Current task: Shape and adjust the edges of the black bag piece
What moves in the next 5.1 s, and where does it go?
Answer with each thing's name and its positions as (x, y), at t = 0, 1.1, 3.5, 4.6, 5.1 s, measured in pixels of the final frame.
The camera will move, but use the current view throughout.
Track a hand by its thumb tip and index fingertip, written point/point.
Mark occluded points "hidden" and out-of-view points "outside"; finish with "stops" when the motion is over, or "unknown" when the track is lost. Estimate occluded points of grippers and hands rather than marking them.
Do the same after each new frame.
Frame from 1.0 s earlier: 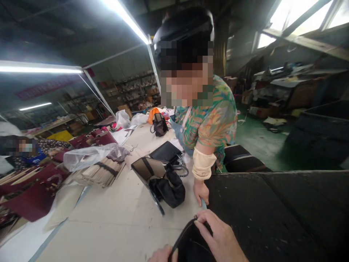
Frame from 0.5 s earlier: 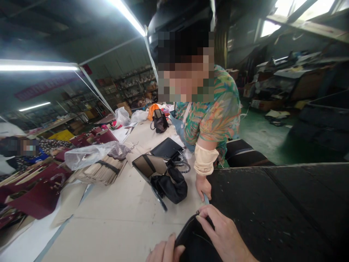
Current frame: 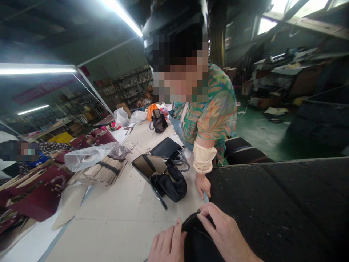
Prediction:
black fabric bag piece: (198, 241) (198, 240) (205, 241) (201, 255) (213, 261)
left hand: (180, 229)/(179, 221) (177, 227)/(179, 228) (188, 229)/(186, 219) (178, 257)/(192, 239) (207, 244)/(207, 238)

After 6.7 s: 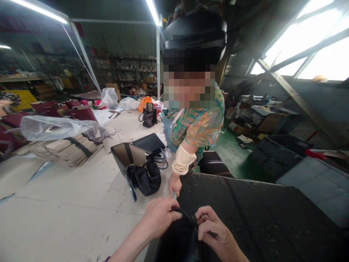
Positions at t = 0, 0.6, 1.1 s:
right hand: (197, 230)/(199, 241) (194, 234)/(194, 225) (189, 224)/(184, 217)

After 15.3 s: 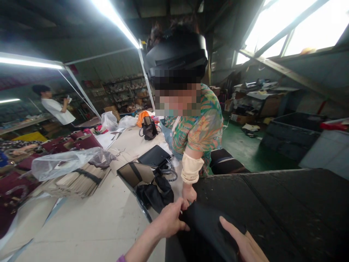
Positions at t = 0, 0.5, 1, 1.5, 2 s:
black fabric bag piece: (206, 236) (208, 215) (206, 233) (213, 236) (220, 231)
left hand: (187, 231)/(187, 210) (190, 230)/(191, 209) (195, 236)/(192, 211) (179, 230)/(180, 219) (188, 219)/(189, 210)

